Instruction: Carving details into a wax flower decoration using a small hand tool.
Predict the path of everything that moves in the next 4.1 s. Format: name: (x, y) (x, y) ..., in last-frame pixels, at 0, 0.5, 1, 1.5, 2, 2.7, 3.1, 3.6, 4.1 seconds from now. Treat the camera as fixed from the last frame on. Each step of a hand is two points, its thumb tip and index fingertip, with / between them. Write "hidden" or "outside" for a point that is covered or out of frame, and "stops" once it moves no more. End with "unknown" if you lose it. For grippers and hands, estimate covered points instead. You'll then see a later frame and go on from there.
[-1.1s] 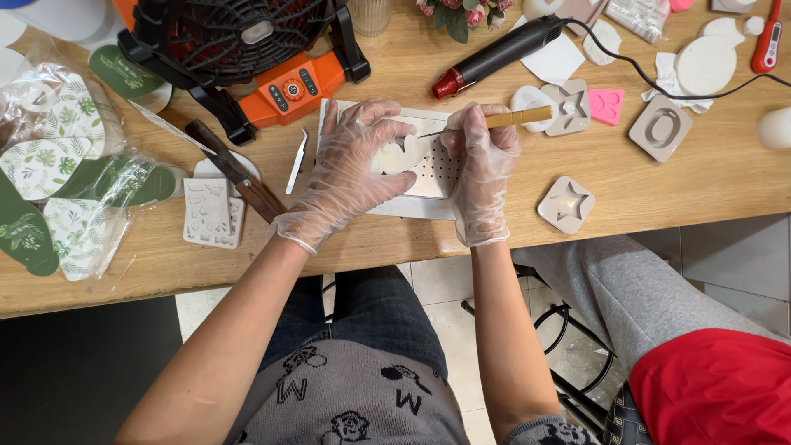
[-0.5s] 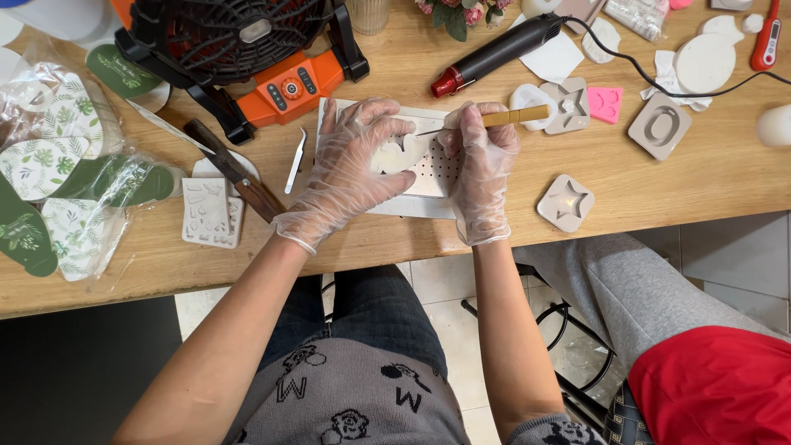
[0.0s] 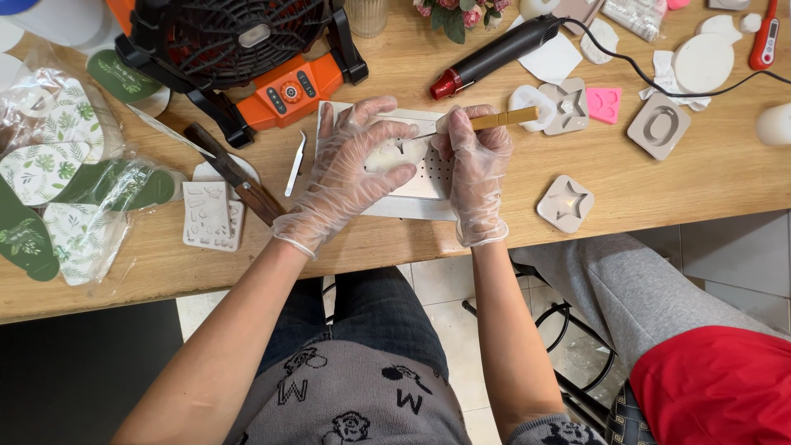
gold-handled carving tool: (487, 121) (494, 122) (518, 135) (547, 168) (323, 233) (270, 184) (284, 160) (309, 136) (288, 163)
left hand: (414, 175)/(415, 136) (413, 175)/(412, 136) (411, 194)/(396, 103) (393, 200)/(363, 133) (323, 221)/(332, 219) (268, 171)/(282, 182) (296, 153)/(296, 152) (324, 142)/(305, 133) (237, 35)/outside
right hand: (456, 112)/(453, 125) (467, 109)/(464, 123) (505, 114)/(499, 123) (531, 162)/(508, 179) (328, 263)/(326, 231) (400, 191)/(404, 140) (404, 183)/(444, 109) (411, 191)/(466, 114) (399, 192)/(440, 108)

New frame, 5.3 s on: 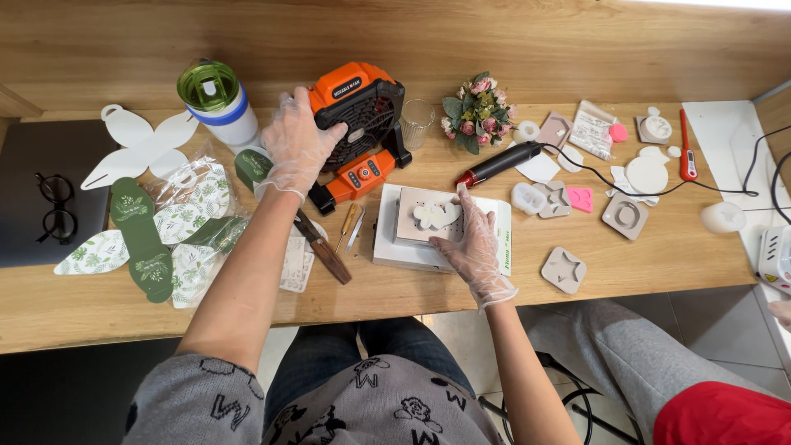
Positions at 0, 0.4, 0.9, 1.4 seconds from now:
orange and black portable fan: (352, 133) (351, 136) (349, 134) (336, 135)
left hand: (343, 130)/(305, 99) (347, 133)/(293, 69) (338, 122)/(309, 81) (301, 83)/(275, 70)

